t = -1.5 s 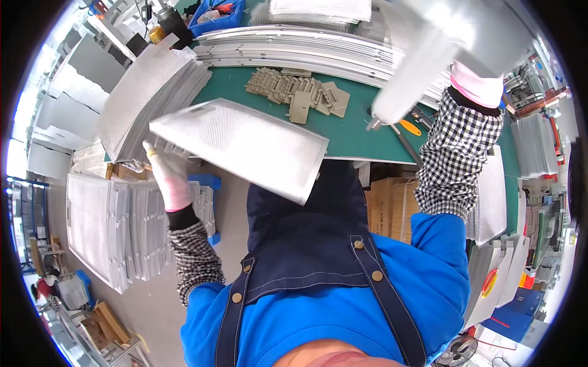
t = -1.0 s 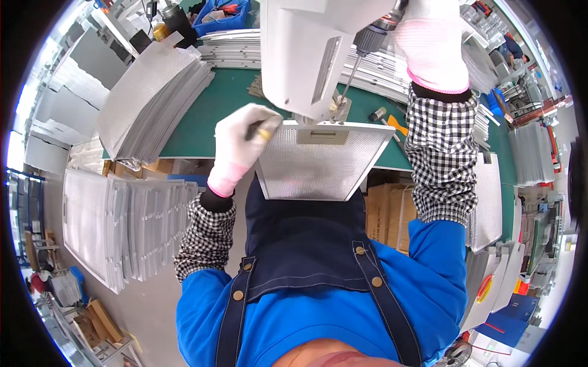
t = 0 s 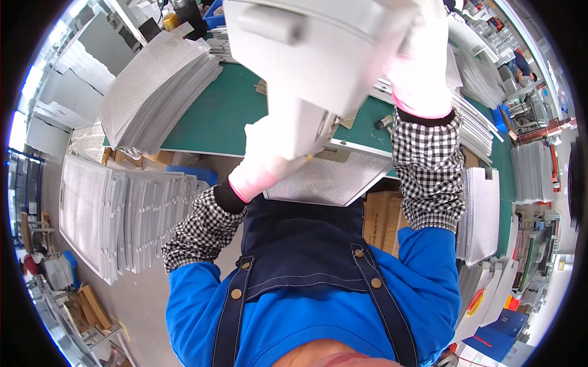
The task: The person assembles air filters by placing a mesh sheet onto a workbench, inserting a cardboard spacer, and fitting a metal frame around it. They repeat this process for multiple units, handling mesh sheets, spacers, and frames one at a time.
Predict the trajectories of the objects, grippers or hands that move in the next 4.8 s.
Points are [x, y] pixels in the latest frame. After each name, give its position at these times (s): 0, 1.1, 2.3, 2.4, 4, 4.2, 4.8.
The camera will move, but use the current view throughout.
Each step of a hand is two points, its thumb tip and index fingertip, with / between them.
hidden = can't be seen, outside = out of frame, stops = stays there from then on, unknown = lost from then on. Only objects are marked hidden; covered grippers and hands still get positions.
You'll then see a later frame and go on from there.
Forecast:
metal-framed mesh filter: [321, 172] [317, 171] [69, 177] [78, 190] hidden [83, 201] [83, 201]
power screwdriver with gray screw feeder: [314, 60] [308, 63] outside stops
notched fine silver mesh sheet: [145, 81] [145, 81] [145, 81] [145, 81] hidden hidden [334, 142]
thin see-through mesh sheet: hidden hidden hidden hidden [454, 57] [461, 60] [493, 95]
left hand: [311, 150]/[314, 131] [284, 125]/[293, 107] [46, 220]/[49, 219] [54, 232]/[56, 233] unknown
right hand: outside [398, 23]/[352, 6] [465, 83]/[474, 83] [470, 76]/[478, 76] [479, 83]/[487, 74] [493, 88]/[500, 79] [496, 122]/[501, 116]

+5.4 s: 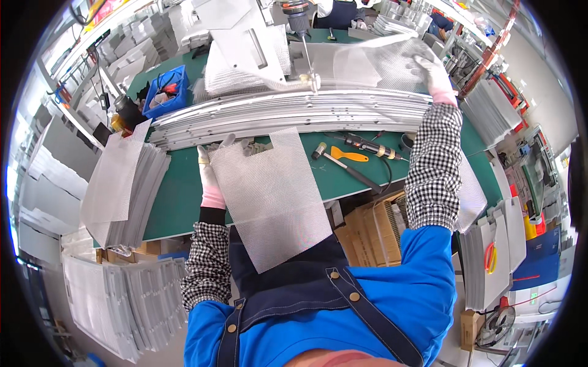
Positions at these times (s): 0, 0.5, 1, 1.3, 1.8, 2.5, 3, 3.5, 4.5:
notched fine silver mesh sheet: [274, 199] [275, 197] [277, 195] [304, 186] [337, 178] [339, 177] [343, 177] [344, 178] [254, 209]
thin see-through mesh sheet: [386, 61] [382, 48] [401, 51] [389, 46] [404, 24] [383, 14] [369, 47] [435, 12] [370, 122]
left hand: [199, 145]/[235, 136] [208, 141]/[238, 133] [214, 138]/[244, 132] [269, 110]/[299, 113] [328, 98]/[343, 108] [329, 101]/[339, 108] [338, 99]/[346, 110] [338, 103]/[348, 115] [180, 160]/[207, 152]
right hand: [412, 60]/[414, 49] [417, 64]/[418, 54] [421, 58]/[421, 51] [419, 45]/[416, 39] outside outside [389, 39]/[386, 37] outside [410, 154]/[417, 136]

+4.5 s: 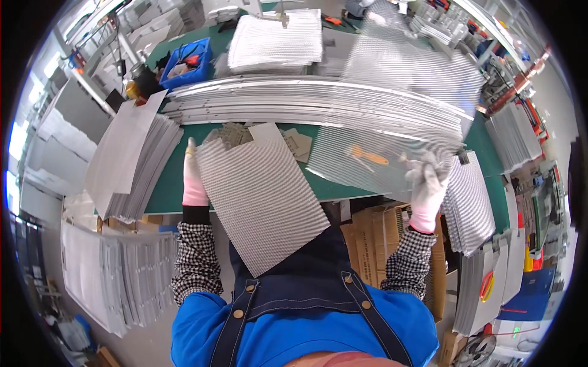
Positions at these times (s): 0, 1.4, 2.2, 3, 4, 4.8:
notched fine silver mesh sheet: [261, 195] [279, 199] [282, 200] [282, 200] [282, 205] [275, 193]
thin see-through mesh sheet: [395, 124] [288, 192] [277, 179] [312, 175] [290, 209] [279, 199]
left hand: [189, 138]/[219, 131] [223, 147]/[236, 136] [207, 141]/[216, 139] [199, 109]/[207, 105] [212, 147]/[252, 141] [209, 141]/[236, 132]
right hand: [431, 165]/[440, 147] [330, 214]/[325, 198] [342, 202]/[335, 193] [347, 208]/[343, 198] [336, 223]/[329, 213] [344, 189]/[344, 181]

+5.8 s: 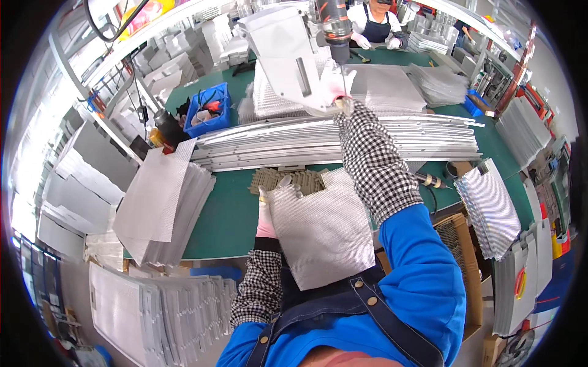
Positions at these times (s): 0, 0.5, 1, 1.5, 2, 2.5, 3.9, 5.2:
coarse silver mesh sheet: [294, 87] [295, 81] [350, 58] [309, 77] [320, 225] [323, 240] [324, 235] hidden
notched silver mesh sheet: hidden hidden hidden hidden hidden [490, 208] [490, 208] [336, 238]
right hand: [318, 76]/[331, 61] [330, 56]/[329, 51] [357, 75]/[360, 67] [339, 63]/[338, 57] [370, 209]/[366, 200] [370, 233]/[365, 225] [425, 150]/[446, 147] [365, 224]/[360, 215]

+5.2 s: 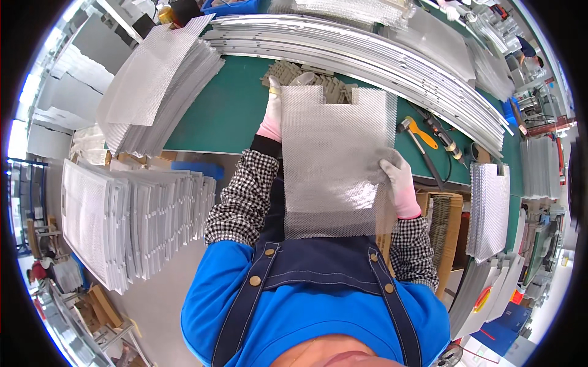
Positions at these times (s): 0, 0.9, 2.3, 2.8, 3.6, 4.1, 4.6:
notched fine silver mesh sheet: [333, 158] [319, 152] [334, 147] [334, 155] [332, 156] [314, 126] [302, 133]
notched silver mesh sheet: [338, 163] [321, 156] hidden hidden hidden hidden hidden
notched silver mesh sheet: [491, 209] [491, 209] [377, 157] [336, 159] [335, 161] [318, 129] [306, 138]
left hand: [269, 76]/[311, 77] [260, 80]/[278, 79] [267, 76]/[301, 79] [263, 80]/[306, 77] [262, 75]/[301, 80] [216, 60]/[277, 49] [177, 61]/[200, 45]
right hand: [381, 161]/[377, 150] [371, 159]/[368, 149] [448, 164]/[453, 149] [389, 148]/[385, 134] [387, 148]/[386, 135] [355, 166]/[376, 127] [355, 168]/[355, 139]

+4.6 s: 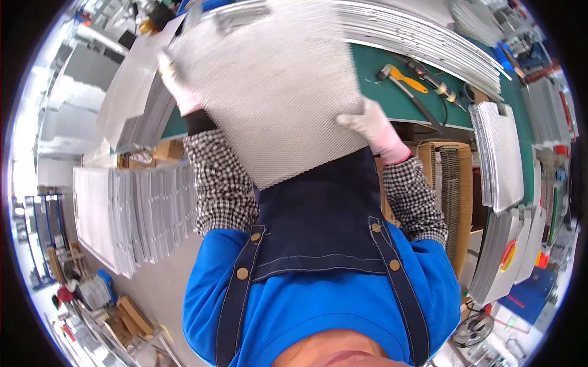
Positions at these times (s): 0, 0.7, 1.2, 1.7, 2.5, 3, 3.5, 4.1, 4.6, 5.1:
notched fine silver mesh sheet: [276, 92] [318, 128] [321, 118] stops
notched silver mesh sheet: [276, 92] [323, 140] [324, 125] [322, 127] stops
beige rectangular spacer: hidden [293, 59] [360, 46] [308, 34] [294, 28] [314, 32] [314, 29] [316, 37] [320, 37] [312, 29]
left hand: [156, 54]/[175, 38] [258, 121]/[300, 84] [268, 71]/[295, 60] [269, 66]/[296, 58] [262, 71]/[293, 62] [324, 95]/[341, 69] [314, 97]/[339, 81] [311, 102]/[325, 80] [273, 58]/[301, 64] [299, 78]/[298, 70]
right hand: [336, 119]/[335, 94] [377, 100]/[377, 87] [375, 64]/[379, 57] [339, 56]/[336, 52] [327, 50]/[323, 48] [330, 47]/[328, 46] [332, 49]/[328, 46] [335, 58]/[329, 54] [333, 51]/[326, 43] [338, 55]/[332, 52]

